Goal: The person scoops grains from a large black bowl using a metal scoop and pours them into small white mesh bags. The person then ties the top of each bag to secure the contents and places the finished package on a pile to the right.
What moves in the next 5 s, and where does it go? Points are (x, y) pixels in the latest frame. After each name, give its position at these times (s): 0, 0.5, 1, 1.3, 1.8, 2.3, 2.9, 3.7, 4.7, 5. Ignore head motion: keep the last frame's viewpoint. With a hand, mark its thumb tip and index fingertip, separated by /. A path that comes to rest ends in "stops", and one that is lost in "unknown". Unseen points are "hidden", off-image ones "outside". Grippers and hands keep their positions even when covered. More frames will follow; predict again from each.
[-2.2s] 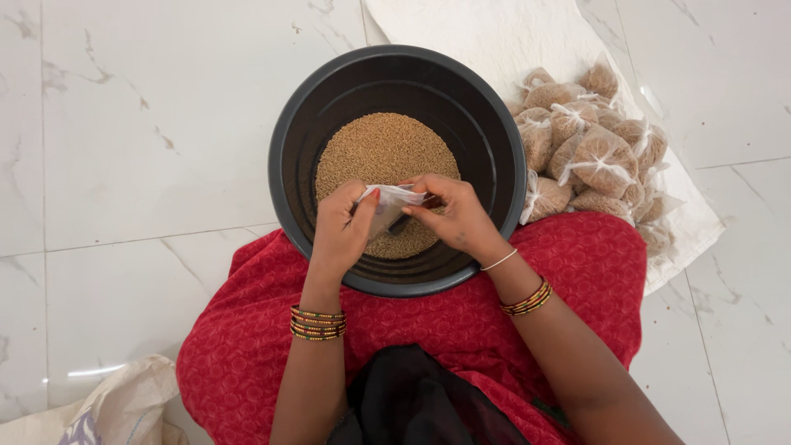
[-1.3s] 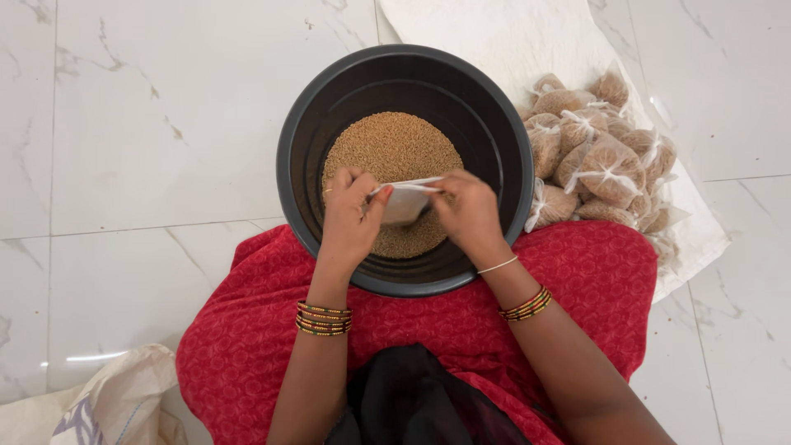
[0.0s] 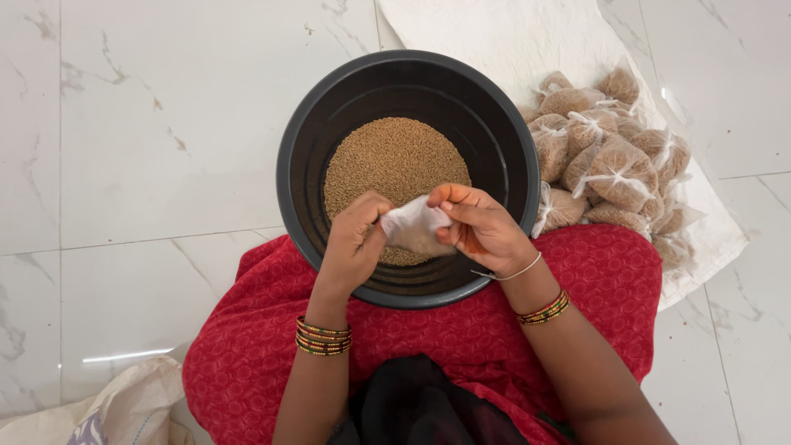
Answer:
small white mesh bag of grain: (418, 229) (403, 211) (418, 214) (429, 195) (432, 242) (416, 224) (418, 234) (424, 213) (421, 189) (424, 198)
left hand: (387, 225)/(391, 218) (389, 214)/(395, 226) (392, 210)/(390, 209) (429, 233)/(422, 231) (412, 207)/(409, 211) (406, 203)/(407, 210) (397, 209)/(406, 208) (415, 218)/(409, 208) (431, 214)/(425, 195) (414, 209)/(412, 203)
right hand: (447, 201)/(434, 199) (427, 201)/(414, 180) (439, 193)/(439, 202) (428, 199)/(429, 205) (422, 237)/(433, 225) (420, 220)/(431, 213) (417, 220)/(408, 207) (433, 222)/(428, 235) (439, 195)/(423, 205) (427, 213)/(419, 217)

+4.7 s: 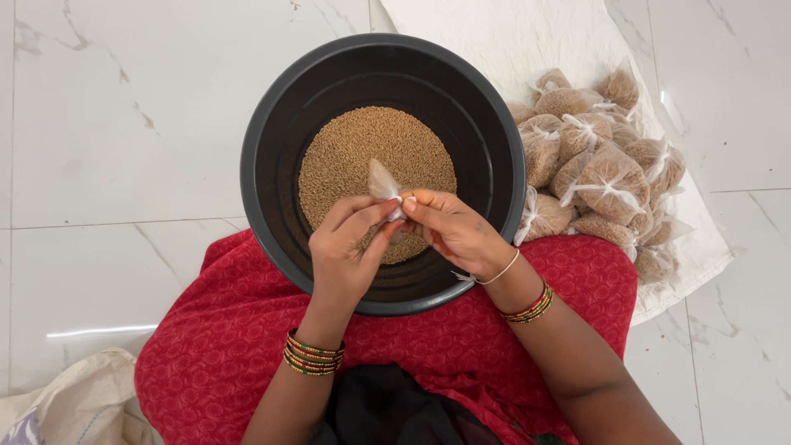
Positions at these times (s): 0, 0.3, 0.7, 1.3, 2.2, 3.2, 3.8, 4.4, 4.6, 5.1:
small white mesh bag of grain: (387, 195) (389, 205) (385, 206) (407, 224) (573, 171) (549, 177) (560, 201) stops
small white mesh bag of grain: hidden hidden hidden hidden hidden (402, 306) (376, 213) (402, 207) (388, 220) (418, 210)
left hand: (397, 222)/(392, 202) (380, 215)/(378, 208) (358, 205)/(352, 209) (391, 226)/(382, 223) (324, 248)/(325, 235) (425, 344)/(413, 300) (383, 222)/(351, 191) (369, 230)/(364, 212) (367, 234)/(365, 218) (372, 228)/(363, 220)
right hand: (410, 201)/(393, 209) (395, 219)/(387, 222) (414, 195)/(411, 202) (439, 184)/(434, 199) (597, 160)/(600, 158) (550, 173)/(569, 155) (391, 224)/(384, 198) (459, 183)/(458, 169) (402, 215)/(412, 205) (472, 182)/(481, 173)

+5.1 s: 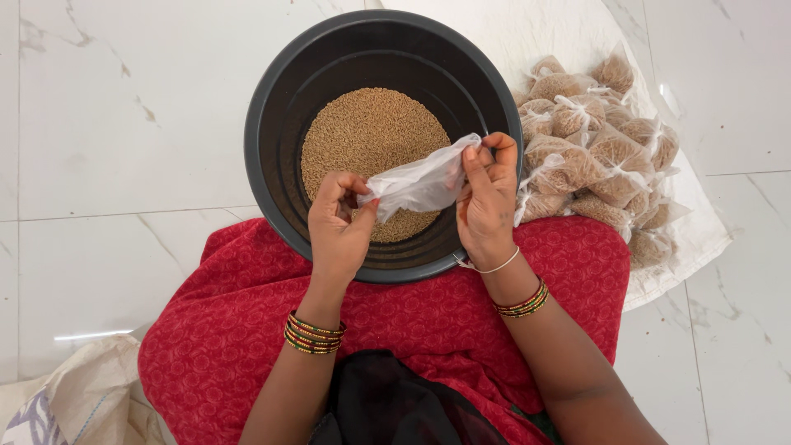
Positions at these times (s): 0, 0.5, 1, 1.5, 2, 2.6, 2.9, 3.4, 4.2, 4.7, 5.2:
small white mesh bag of grain: (420, 180) (412, 179) (403, 172) (387, 176) (367, 182) (336, 178) (351, 183) (320, 171) stops
left hand: (375, 200)/(365, 191) (378, 201)/(368, 160) (369, 218)/(334, 135) (341, 226)/(332, 144) (334, 223)/(313, 140) (382, 216)/(371, 195) (343, 205)/(347, 195) (325, 198)/(303, 161) stops
right hand: (474, 150)/(482, 142) (456, 160)/(471, 136) (470, 150)/(479, 128) (448, 157)/(437, 131) (408, 195)/(415, 145) (417, 200)/(389, 160) (420, 170)/(410, 161) (396, 196)/(386, 196) (338, 168)/(338, 153) (401, 180)/(400, 174) (344, 219)/(322, 206)

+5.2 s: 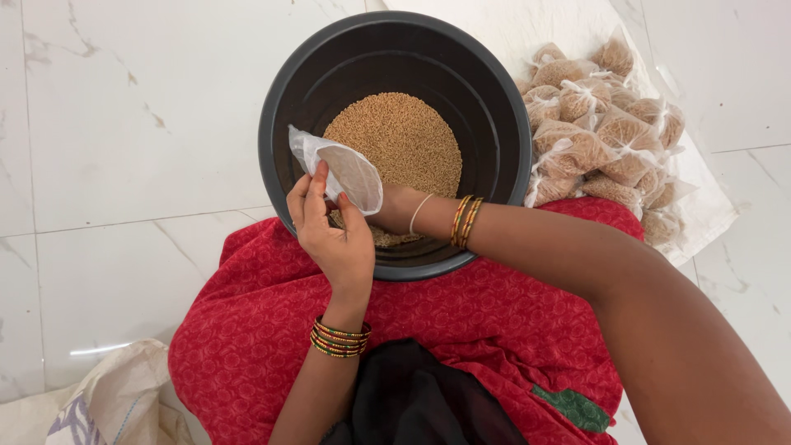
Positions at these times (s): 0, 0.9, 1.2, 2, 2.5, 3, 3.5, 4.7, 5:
small white mesh bag of grain: (339, 169) (373, 175) (373, 171) (391, 182) (363, 178) (359, 179) (358, 171) (391, 185) (404, 192)
small metal scoop cup: hidden (424, 179) (420, 186) (421, 188) (417, 187) (414, 185) (412, 184) (427, 203) hidden
left hand: (343, 199)/(323, 164) (379, 209)/(375, 167) (384, 210)/(387, 167) (381, 206)/(379, 162) (348, 204)/(331, 157) (344, 204)/(322, 159) (349, 201)/(327, 155) (370, 206)/(367, 156) (377, 209)/(388, 165)
right hand: (359, 217)/(338, 205) (423, 209)/(441, 194) (419, 211)/(438, 175) (415, 209)/(426, 170) (438, 180)/(439, 172) (408, 238)/(386, 217) (429, 208)/(431, 196) (433, 226)/(430, 186) (426, 222)/(397, 191)

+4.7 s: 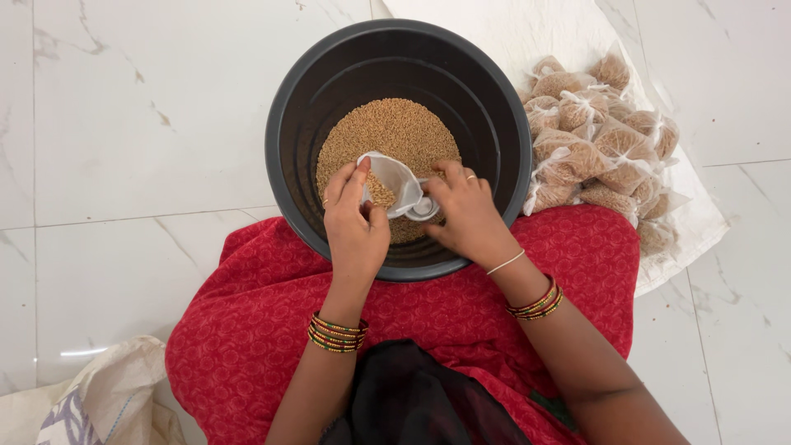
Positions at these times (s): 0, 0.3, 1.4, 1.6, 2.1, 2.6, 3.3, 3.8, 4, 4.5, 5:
small white mesh bag of grain: (388, 187) (400, 194) (410, 195) (411, 184) (423, 205) (428, 205) (420, 198) (411, 161) (400, 180) (407, 224) (396, 202)
small metal scoop cup: (423, 205) hidden hidden (408, 213) stops
left hand: (367, 207)/(364, 158) (374, 210)/(385, 167) (391, 203)/(385, 197) (384, 202)/(382, 193) (377, 201)/(391, 200) (391, 203)/(393, 169) (396, 189)/(387, 199) (421, 207)/(411, 207) (413, 210)/(415, 194) (391, 192)/(392, 187) (390, 191)/(389, 186)
right hand: (429, 228)/(426, 188) (422, 225)/(394, 193) (429, 197)/(420, 190) (430, 192)/(420, 188) (452, 171)/(459, 167) (463, 184)/(455, 184) (443, 174)/(436, 172) (436, 168)/(436, 175) (416, 187)/(416, 190) (400, 219)/(424, 212) (405, 209)/(412, 202)

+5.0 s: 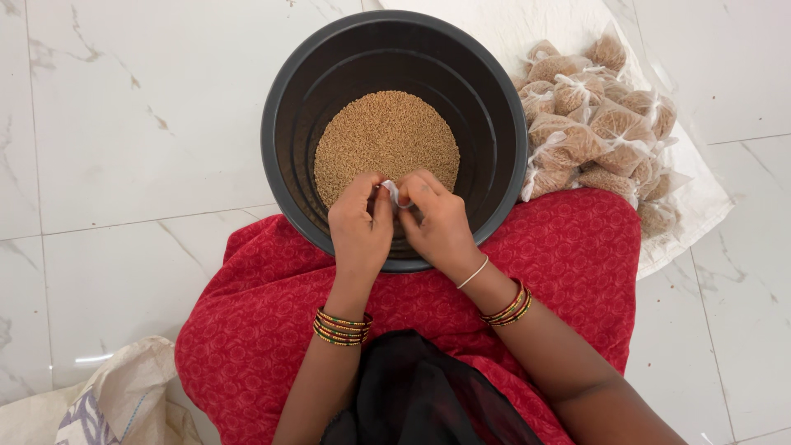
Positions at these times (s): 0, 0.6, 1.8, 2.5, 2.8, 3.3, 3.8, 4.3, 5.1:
small white mesh bag of grain: (391, 198) (395, 193) (385, 197) (383, 194) (495, 135) (577, 126) stops
left hand: (385, 187)/(384, 182) (398, 199)/(388, 178) (383, 191)/(380, 191) (381, 195)/(377, 193) (374, 192)/(373, 183) (369, 192)/(370, 186) (341, 252)/(315, 233) (390, 243)/(376, 209) (412, 258)/(414, 235)
right hand: (401, 204)/(407, 197) (402, 193)/(405, 186) (401, 199)/(406, 204) (415, 185)/(405, 183) (544, 148)/(542, 144) (562, 162)/(579, 148) (564, 154)/(585, 135) (454, 184)/(459, 173) (383, 206)/(384, 197)

